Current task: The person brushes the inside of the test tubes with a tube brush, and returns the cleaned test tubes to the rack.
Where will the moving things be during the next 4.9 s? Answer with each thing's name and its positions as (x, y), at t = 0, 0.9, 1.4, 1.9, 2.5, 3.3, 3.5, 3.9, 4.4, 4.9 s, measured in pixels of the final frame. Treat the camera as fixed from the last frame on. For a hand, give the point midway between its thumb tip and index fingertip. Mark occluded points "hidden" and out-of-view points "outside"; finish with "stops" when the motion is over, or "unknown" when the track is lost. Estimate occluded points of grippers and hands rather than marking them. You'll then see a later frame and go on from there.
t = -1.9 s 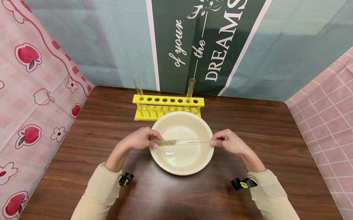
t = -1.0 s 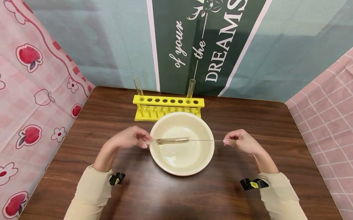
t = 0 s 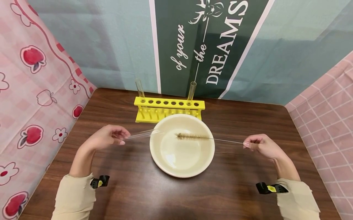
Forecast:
clear glass test tube: (135, 136) (139, 109) (144, 91) (149, 83) (154, 79) (155, 90) (156, 92) (158, 94) stops
left hand: (128, 141) (136, 123) (146, 105) (154, 97) (160, 91) (160, 96) (160, 98) stops
right hand: (250, 147) (248, 150) (246, 151) (246, 152) stops

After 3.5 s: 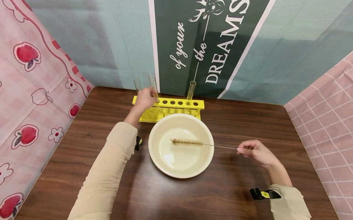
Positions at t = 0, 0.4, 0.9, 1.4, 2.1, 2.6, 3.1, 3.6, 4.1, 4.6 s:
left hand: (159, 98) (160, 99) (161, 99) (160, 100) (160, 108) (175, 104) (185, 102) (191, 100) stops

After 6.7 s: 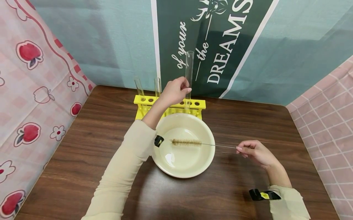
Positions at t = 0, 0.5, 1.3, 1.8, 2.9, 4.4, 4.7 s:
clear glass test tube: (189, 78) (172, 91) (163, 114) (152, 125) (147, 134) (151, 135) (151, 136)
left hand: (193, 88) (177, 102) (159, 119) (150, 126) (146, 137) (150, 140) (151, 140)

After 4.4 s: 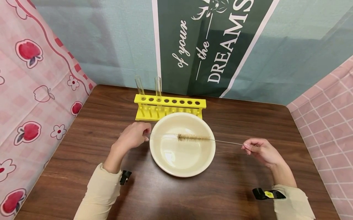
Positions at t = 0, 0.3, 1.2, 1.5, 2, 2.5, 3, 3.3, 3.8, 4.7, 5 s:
wire tube brush with tan bristles: (213, 140) (213, 140) (212, 141) (212, 142) (210, 141) (209, 140) (204, 139) (200, 138) (196, 138) (184, 140) (182, 141)
clear glass test tube: (151, 134) (151, 135) (151, 136) (152, 137) (153, 136) (153, 137) (158, 135) (160, 135) (163, 135) (170, 138) (175, 140)
left hand: (150, 139) (151, 139) (152, 139) (152, 140) (154, 139) (154, 139) (157, 137) (159, 137) (165, 138) (173, 143) (177, 144)
right hand: (250, 149) (249, 149) (247, 149) (247, 148) (244, 148) (243, 147) (239, 146) (235, 145) (231, 145) (218, 147) (216, 147)

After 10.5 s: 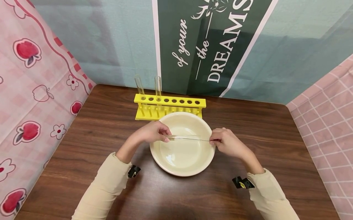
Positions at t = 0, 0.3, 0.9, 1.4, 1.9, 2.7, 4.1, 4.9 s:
wire tube brush with tan bristles: (184, 138) (186, 138) (189, 139) (192, 138) (195, 138) (197, 139) (209, 137) (214, 139)
clear glass test tube: (171, 137) (171, 137) (169, 137) (164, 137) (161, 137) (160, 137) (147, 138) (139, 138)
left hand: (172, 141) (172, 141) (170, 140) (164, 140) (160, 140) (157, 141) (142, 142) (135, 140)
right hand: (215, 144) (216, 144) (217, 144) (223, 143) (225, 144) (227, 144) (243, 143) (249, 148)

